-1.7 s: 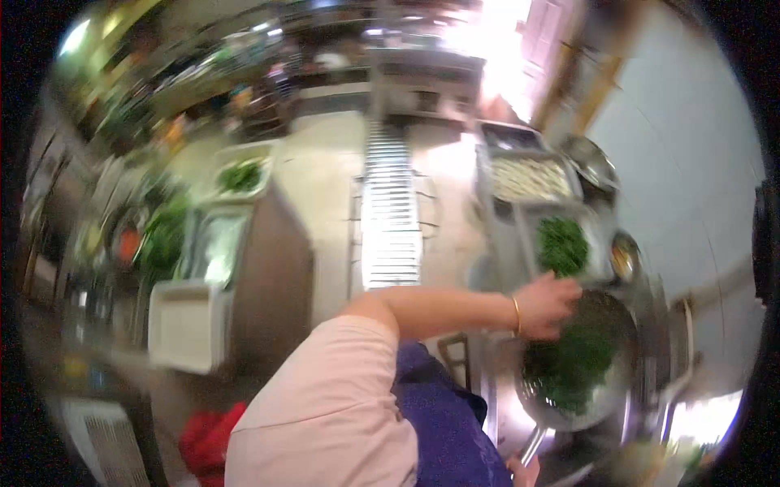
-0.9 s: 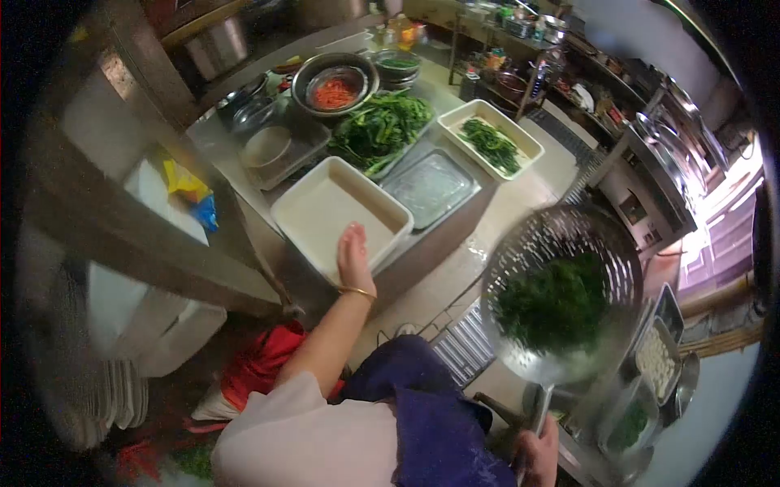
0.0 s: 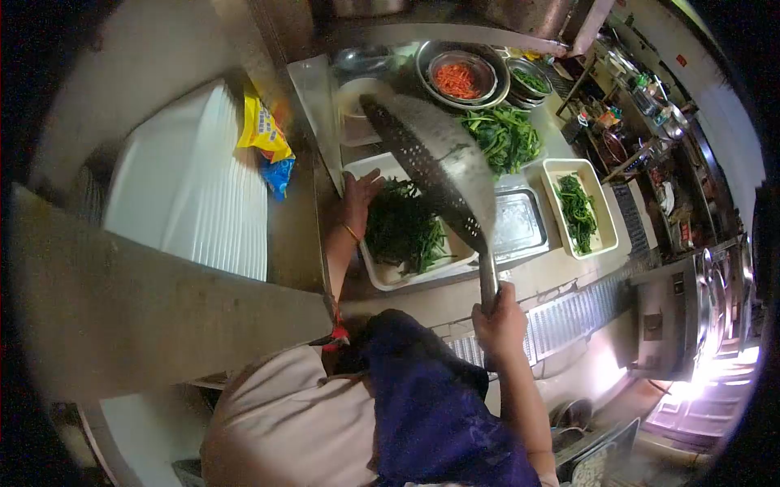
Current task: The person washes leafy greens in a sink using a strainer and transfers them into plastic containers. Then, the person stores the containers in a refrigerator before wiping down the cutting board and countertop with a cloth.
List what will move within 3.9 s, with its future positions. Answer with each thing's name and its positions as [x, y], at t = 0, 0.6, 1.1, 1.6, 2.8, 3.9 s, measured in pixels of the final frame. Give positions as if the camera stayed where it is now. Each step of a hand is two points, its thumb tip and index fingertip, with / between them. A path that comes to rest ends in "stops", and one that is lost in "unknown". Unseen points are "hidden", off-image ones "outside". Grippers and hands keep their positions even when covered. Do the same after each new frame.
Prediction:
perforated metal strainer with handle: [433, 168] [483, 173] [470, 147] [450, 157] [474, 168] outside
left hand: [350, 172]/[375, 170] [425, 149]/[404, 118] [482, 224]/[503, 189] [441, 197]/[439, 171] [410, 213]/[413, 197] unknown
right hand: [479, 308]/[498, 288] [483, 325]/[491, 310] [472, 314]/[483, 301] [473, 312]/[488, 293] [491, 342]/[512, 322] unknown

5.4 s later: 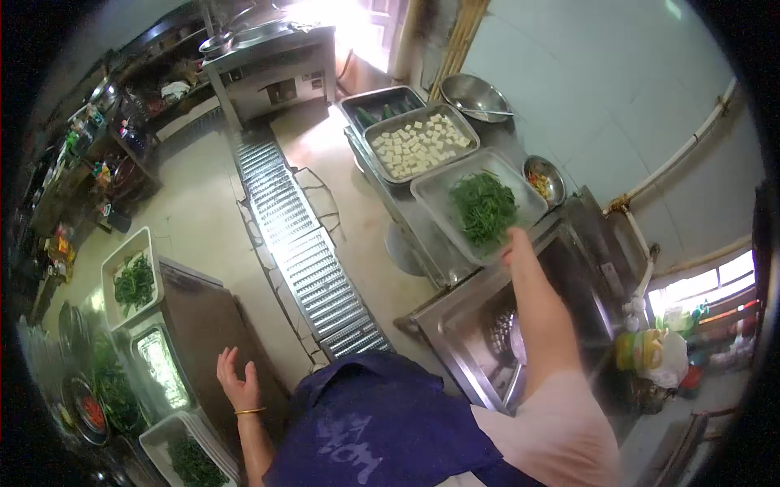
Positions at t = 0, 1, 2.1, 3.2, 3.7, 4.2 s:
pile of washed chopped greens: [195, 463] [195, 463] [162, 474] [103, 322] [115, 271] [123, 278]
white rectangular plastic tray: [190, 455] [190, 455] [155, 465] [101, 314] [111, 263] [117, 270]
clear plastic container of chopped greens: [480, 206] [219, 353] [146, 351] [160, 451] stops
left hand: [249, 366]/[234, 351] [218, 485]/outside outside [107, 371]/[103, 366] [117, 305]/[117, 312] [127, 309]/[125, 319]
right hand: [508, 229]/[507, 233] [259, 317]/[252, 312] [162, 307]/[166, 308] [91, 235]/[103, 251] [137, 208]/[138, 213] [139, 217]/[141, 221]

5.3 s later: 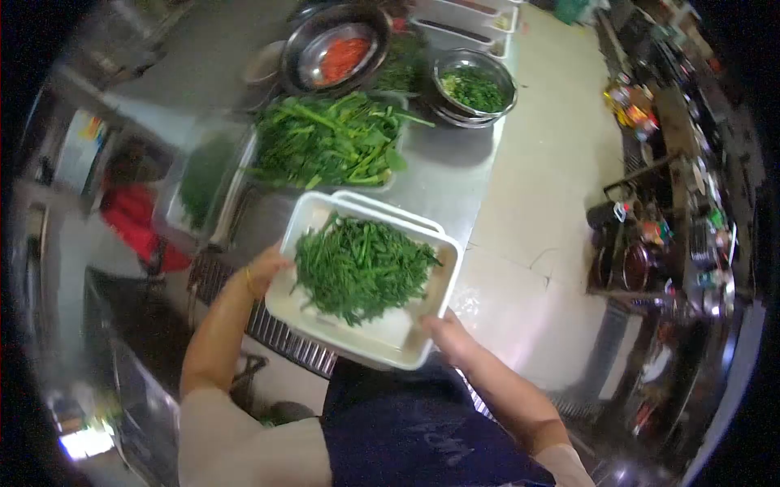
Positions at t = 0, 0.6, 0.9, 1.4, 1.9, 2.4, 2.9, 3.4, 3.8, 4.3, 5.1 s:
clear plastic container of chopped greens: [204, 180] [204, 180] [202, 183] [156, 221] [442, 247] [612, 224] [615, 175] [597, 115] [591, 115] [579, 177] [589, 124]
steel refrigerator door: hidden hidden hidden hidden hidden [532, 62] [532, 62] [532, 62] [532, 62] [532, 62] [545, 88]
left hand: [296, 266]/[305, 239] [209, 264]/[209, 259] [179, 244]/[194, 243] [173, 288]/[173, 281] [433, 378]/[401, 349] [584, 314]/[572, 288] [595, 240]/[583, 219] [577, 150]/[566, 132] [574, 149]/[562, 138] [614, 229]/[591, 232] [604, 164]/[582, 158]
right hand: [421, 321]/[418, 308] [471, 316]/[458, 315] [514, 318]/[506, 315] [515, 312]/[511, 309] [665, 253]/[670, 214] [624, 267]/[614, 251] [690, 181]/[688, 174] [632, 154]/[636, 159] [621, 98]/[610, 76] [526, 105]/[513, 102] [617, 115]/[611, 120]

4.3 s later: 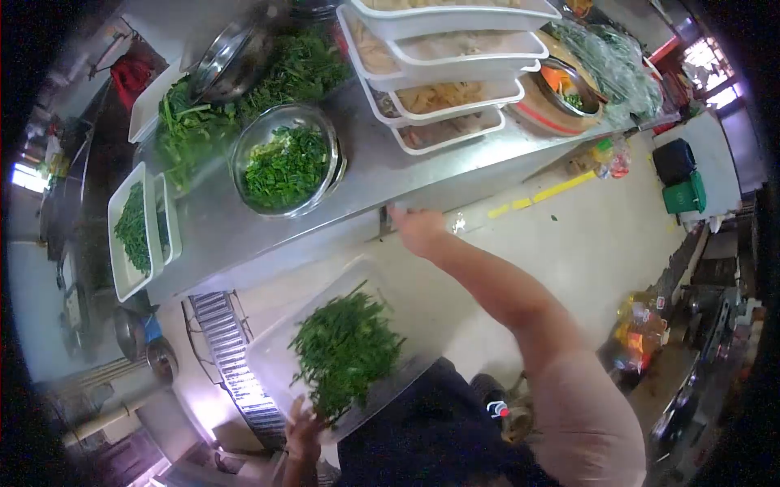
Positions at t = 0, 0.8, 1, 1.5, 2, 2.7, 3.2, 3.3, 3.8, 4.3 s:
clear plastic container of chopped greens: [345, 351] [446, 325] [497, 319] [499, 295] [506, 233] [510, 165] [502, 166] [502, 166] hidden hidden
steel refrigerator door: [469, 190] [540, 237] [561, 239] [566, 258] [566, 258] [566, 258] [574, 250] [566, 245] [501, 215] [510, 188]
left hand: [315, 420]/[303, 395] [372, 376]/[368, 343] [428, 345]/[428, 316] [461, 274]/[462, 263] [458, 274]/[451, 264] [455, 284]/[456, 260] [455, 297]/[458, 272] [462, 304]/[460, 282] [449, 283]/[451, 292] [409, 248]/[407, 238]
right hand: [411, 231]/[402, 214] [569, 339]/[558, 336] [602, 329]/[594, 329] [524, 340]/[523, 332] [515, 275]/[517, 273] [499, 180]/[507, 180] [624, 286]/[636, 278] [620, 287]/[629, 283] [522, 281]/[534, 268] [571, 372]/[567, 378]

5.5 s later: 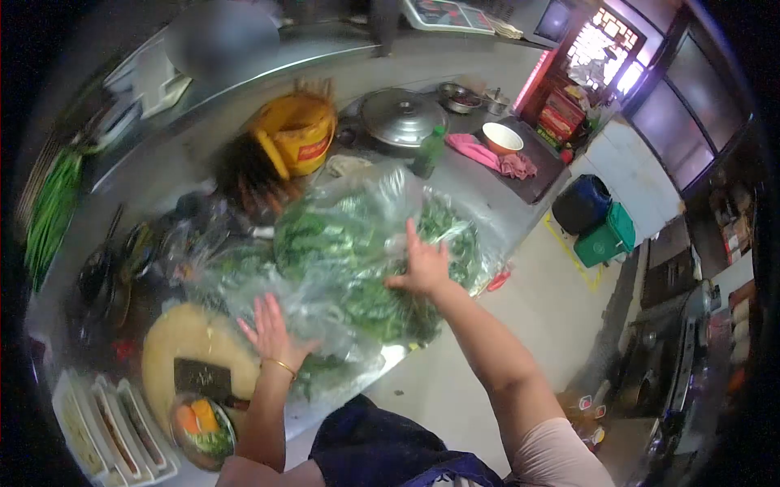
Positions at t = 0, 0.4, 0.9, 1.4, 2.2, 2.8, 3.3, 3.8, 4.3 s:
clear plastic bag of dark greens: [274, 310] [261, 309] [358, 263] [482, 204] [452, 203] stops
clear plastic bag of broad leafy greens: [372, 250] [369, 237] [563, 219] [515, 161] [483, 166] stops
steel bowl with carrot and pumpkin pieces: [202, 430] [202, 430] [202, 430] [202, 430] [202, 430] [194, 427] [320, 315] [316, 298] [316, 298]
steel bowl of scraps and plastic wrap: [195, 231] [195, 231] [195, 231] [195, 231] [195, 231] [195, 231] [195, 231] [195, 231] [183, 253]
left hand: [315, 342]/[265, 297] [199, 304]/[198, 291] [306, 75]/[295, 70] [492, 161]/[482, 151] [298, 437]/[289, 432] [205, 465]/[206, 471] [307, 357]/[300, 359] [282, 340]/[263, 330] [170, 264]/[162, 272]
right hand: [392, 280]/[410, 225] [437, 247]/[439, 241] [607, 156]/[602, 154] [554, 149]/[556, 150] [484, 272]/[474, 260] [285, 408]/[261, 394] [378, 293]/[379, 270] [339, 171]/[339, 158] [353, 165]/[351, 152]

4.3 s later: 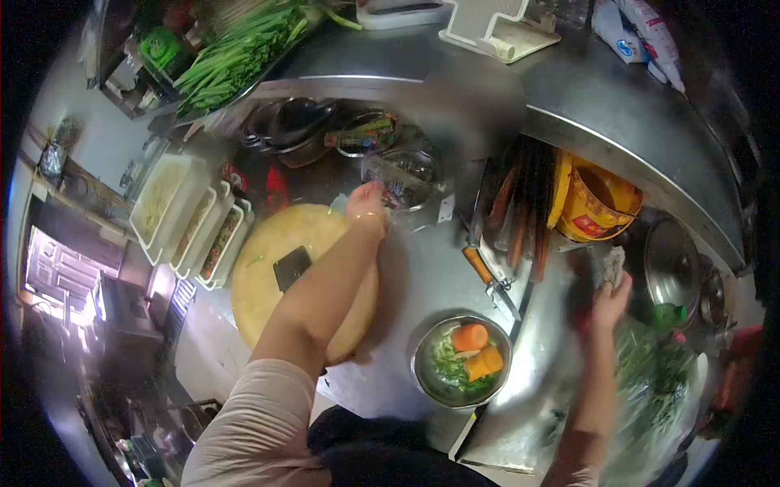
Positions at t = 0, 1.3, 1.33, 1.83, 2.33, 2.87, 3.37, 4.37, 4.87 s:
cleaver with wooden handle: [292, 268] [285, 290] [284, 289] [419, 347] [421, 333] [421, 333] [421, 333] hidden hidden
crumpled gray cloth: [612, 268] [300, 355] [300, 362] [395, 403] [359, 212] [208, 319] [233, 317] [254, 262] [278, 229]
steel bowl of scraps and plastic wrap: [405, 183] [209, 338] [210, 338] [218, 353] [221, 355] [215, 341] [219, 341] [227, 358] [233, 349]
left hand: [381, 185]/[369, 181] [191, 359]/[199, 350] [192, 362]/[201, 351] [215, 380]/[219, 372] [207, 375]/[205, 366] [199, 354]/[197, 350] [201, 354]/[199, 351] [211, 376]/[211, 369] [217, 364]/[218, 359]
right hand: [607, 286]/[618, 272] [274, 363]/[289, 327] [272, 368]/[292, 333] [373, 415]/[396, 395] [349, 221]/[361, 198] [208, 319]/[201, 305] [227, 322]/[224, 311] [243, 276]/[245, 264] [269, 247]/[273, 236]

